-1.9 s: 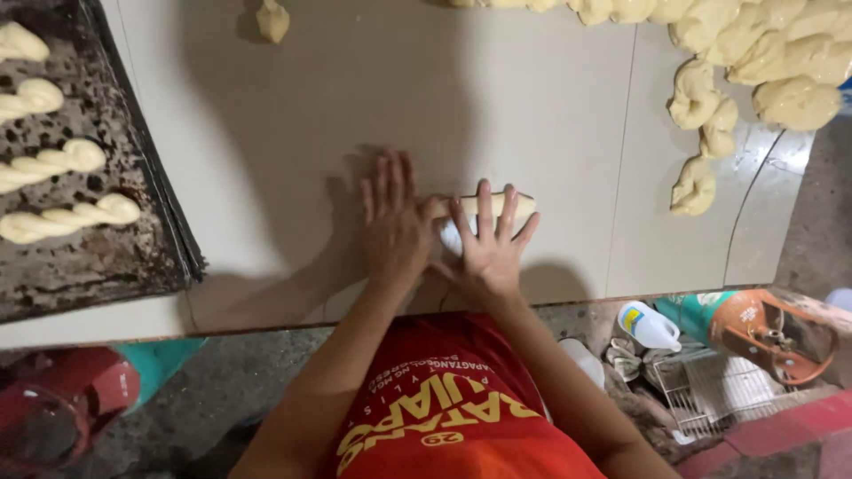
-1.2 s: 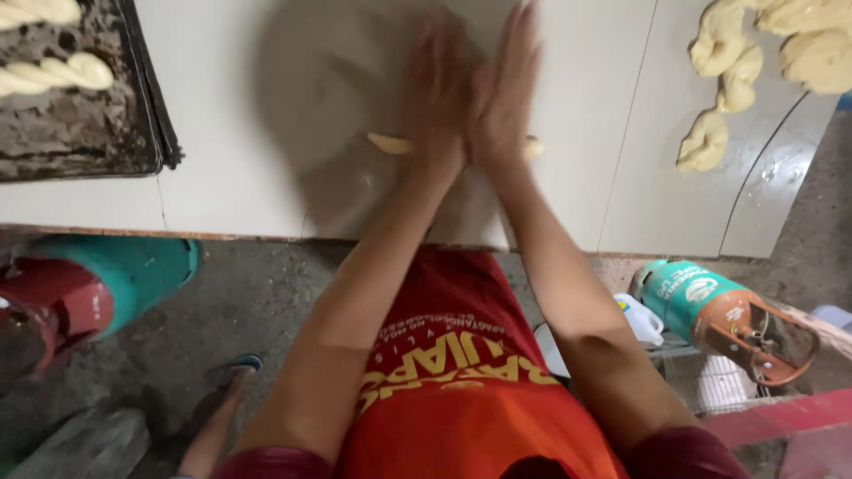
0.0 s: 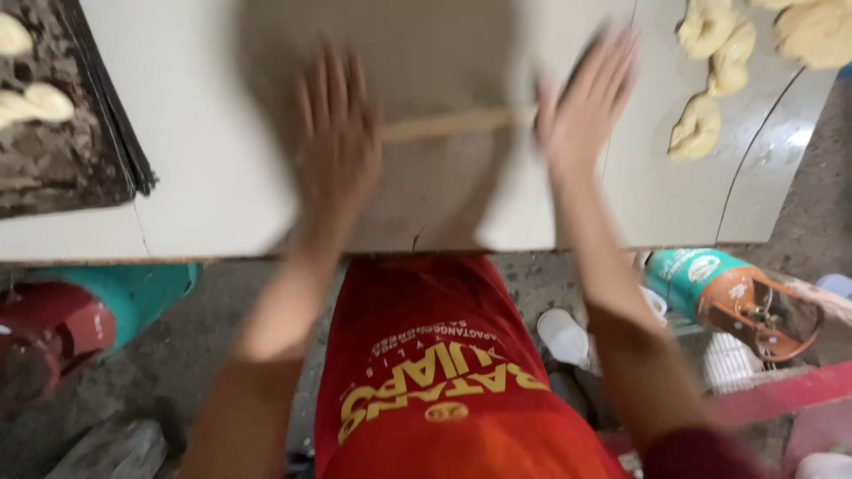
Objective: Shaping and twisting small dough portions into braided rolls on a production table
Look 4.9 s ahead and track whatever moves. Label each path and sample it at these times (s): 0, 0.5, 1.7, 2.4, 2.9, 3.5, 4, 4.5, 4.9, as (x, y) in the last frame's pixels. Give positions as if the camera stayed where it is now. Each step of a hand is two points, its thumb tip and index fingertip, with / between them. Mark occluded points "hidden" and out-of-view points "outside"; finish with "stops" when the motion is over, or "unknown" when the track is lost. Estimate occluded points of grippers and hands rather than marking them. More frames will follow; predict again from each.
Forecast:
pale yellow dough portion: (450, 124) (453, 116) (442, 105) (437, 145) (433, 169) (411, 185) (429, 191) (433, 195) (438, 167)
left hand: (379, 103)/(349, 55) (341, 81)/(325, 31) (294, 59)/(265, 19) (399, 158)/(371, 106) (311, 135)/(280, 99) (305, 175)/(275, 142) (396, 192)/(369, 145) (320, 183)/(271, 151) (309, 178)/(259, 142)
right hand: (542, 84)/(605, 45) (561, 68)/(611, 23) (586, 52)/(626, 21) (487, 152)/(545, 101) (562, 149)/(608, 106) (526, 223)/(557, 178) (465, 227)/(495, 168) (521, 206)/(558, 160) (550, 185)/(603, 140)

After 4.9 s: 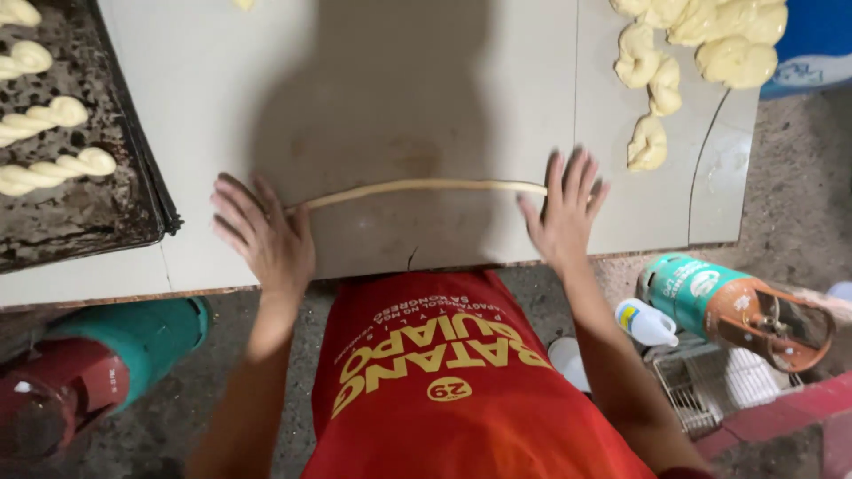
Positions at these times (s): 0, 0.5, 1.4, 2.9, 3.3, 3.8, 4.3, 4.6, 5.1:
pale yellow dough portion: (418, 184) (436, 203) (418, 184) (405, 105) (431, 68) (448, 69) (426, 77) (420, 75) (101, 229)
left hand: (307, 201)/(263, 173) (467, 210)/(456, 200) (364, 190)/(351, 188) (410, 113)/(376, 58) (434, 43)/(432, 41) (477, 68)/(472, 67) (389, 76)/(403, 36) (387, 88)/(377, 65) (66, 246)/(21, 225)
right hand: (520, 194)/(559, 150) (583, 197)/(591, 195) (491, 152)/(497, 144) (410, 135)/(429, 83) (472, 55)/(478, 23) (491, 61)/(501, 56) (487, 70)/(470, 71) (462, 67)/(472, 62) (140, 211)/(159, 204)

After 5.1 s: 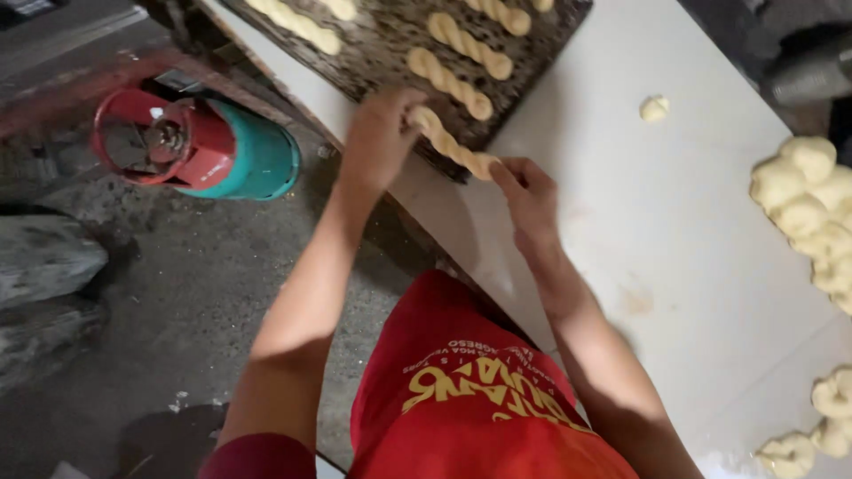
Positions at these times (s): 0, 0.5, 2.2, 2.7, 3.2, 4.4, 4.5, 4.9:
pale yellow dough portion: (451, 145) (431, 123) (204, 223) (200, 211) stops
dark baking tray of dough twists: (406, 40) (405, 29) (145, 175) (189, 169) stops
pale yellow dough portion: (788, 454) (788, 454) (788, 454) (788, 454) (801, 448) (703, 309) (724, 291) (705, 340)
left hand: (423, 132)/(424, 99) (350, 89)/(332, 94) (160, 240)/(162, 235) (269, 319)/(303, 302) (491, 291)/(518, 265) (710, 300)/(733, 263) (729, 261)/(746, 223) (696, 290)/(729, 265)
right hand: (495, 166)/(499, 169) (477, 156)/(482, 159) (437, 362)/(448, 356) (358, 393)/(361, 370) (767, 444)/(788, 460) (671, 279)/(701, 257) (707, 269)/(750, 250) (719, 353)/(740, 334)

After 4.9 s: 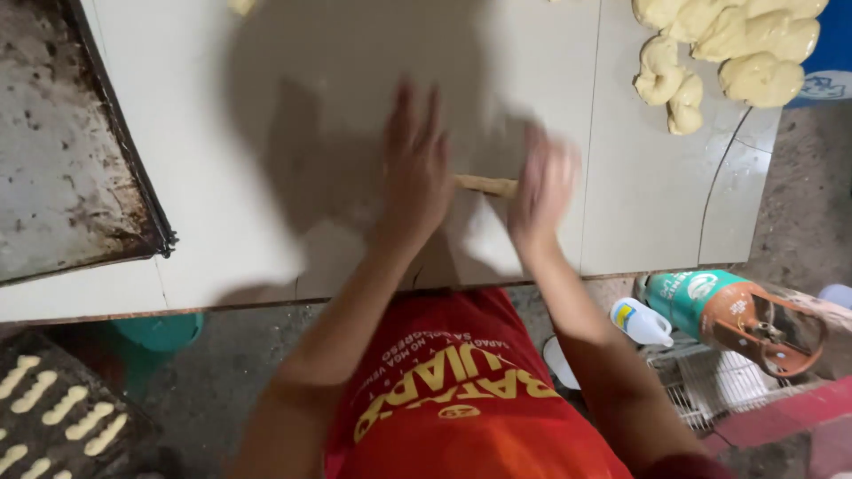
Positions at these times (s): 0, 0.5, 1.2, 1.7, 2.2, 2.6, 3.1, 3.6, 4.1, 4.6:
pale yellow dough portion: (479, 185) (491, 134) (497, 167) (466, 163) (439, 196) (448, 227) (429, 218) (451, 182) (444, 215) (438, 235)
left hand: (448, 135)/(438, 88) (400, 95)/(383, 56) (399, 138)/(360, 107) (331, 128)/(299, 87) (428, 195)/(410, 154) (366, 231)/(334, 200) (342, 219)/(327, 189) (408, 192)/(372, 153) (315, 222)/(292, 178) (361, 222)/(340, 186)
right hand: (528, 163)/(527, 128) (533, 79)/(576, 28) (518, 131)/(563, 78) (558, 87)/(604, 53) (483, 207)/(488, 160) (495, 242)/(548, 199) (502, 256)/(527, 209) (455, 211)/(486, 154) (521, 240)/(548, 199) (495, 226)/(521, 181)

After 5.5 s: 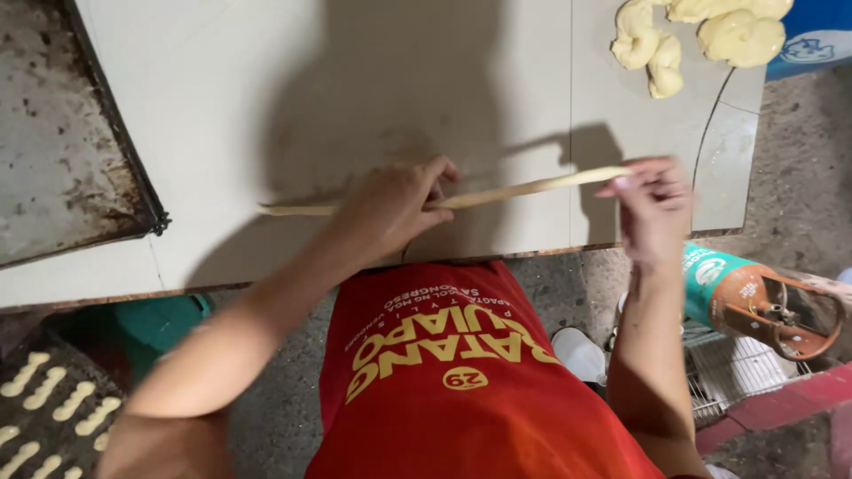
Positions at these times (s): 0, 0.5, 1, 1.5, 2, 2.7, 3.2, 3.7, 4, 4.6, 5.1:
pale yellow dough portion: (446, 204) (436, 174) (392, 158) (392, 90) (402, 47) (440, 56) (425, 51) (60, 60) outside outside hidden
left hand: (452, 221)/(451, 191) (399, 186)/(382, 184) (360, 124)/(350, 123) outside/(340, 1) outside (474, 47)/(479, 49) (391, 88)/(382, 47) (72, 80)/(20, 39) outside outside (294, 186)/(295, 167)
right hand: (610, 182)/(627, 170) (526, 137)/(535, 129) (386, 173)/(398, 116) (414, 143)/(433, 88) (423, 63)/outside (492, 66)/(480, 56) (508, 42)/(504, 33) (164, 45)/(172, 41) outside (310, 66)/(316, 44) (625, 47)/(635, 41)

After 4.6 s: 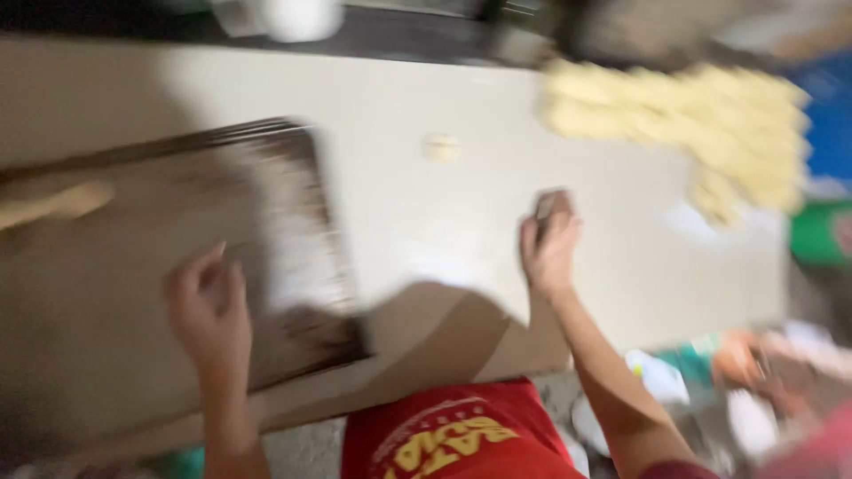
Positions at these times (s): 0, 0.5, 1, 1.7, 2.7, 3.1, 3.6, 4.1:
pale yellow dough portion: (712, 186) (729, 184) (598, 295) (579, 237) (588, 259) (584, 310) (599, 307) (590, 252)
left hand: (232, 266)/(218, 247) (553, 319)/(557, 305) (626, 353)/(634, 339) (584, 199)/(575, 171) (556, 242)/(549, 216) (612, 340)/(622, 314) (557, 314)/(554, 288) (576, 256)/(563, 226)
right hand: (532, 217)/(550, 206) (718, 197)/(728, 194) (580, 325)/(591, 282) (556, 248)/(589, 192) (628, 222)/(651, 195) (600, 348)/(618, 310) (638, 311)/(656, 279) (588, 256)/(613, 217)

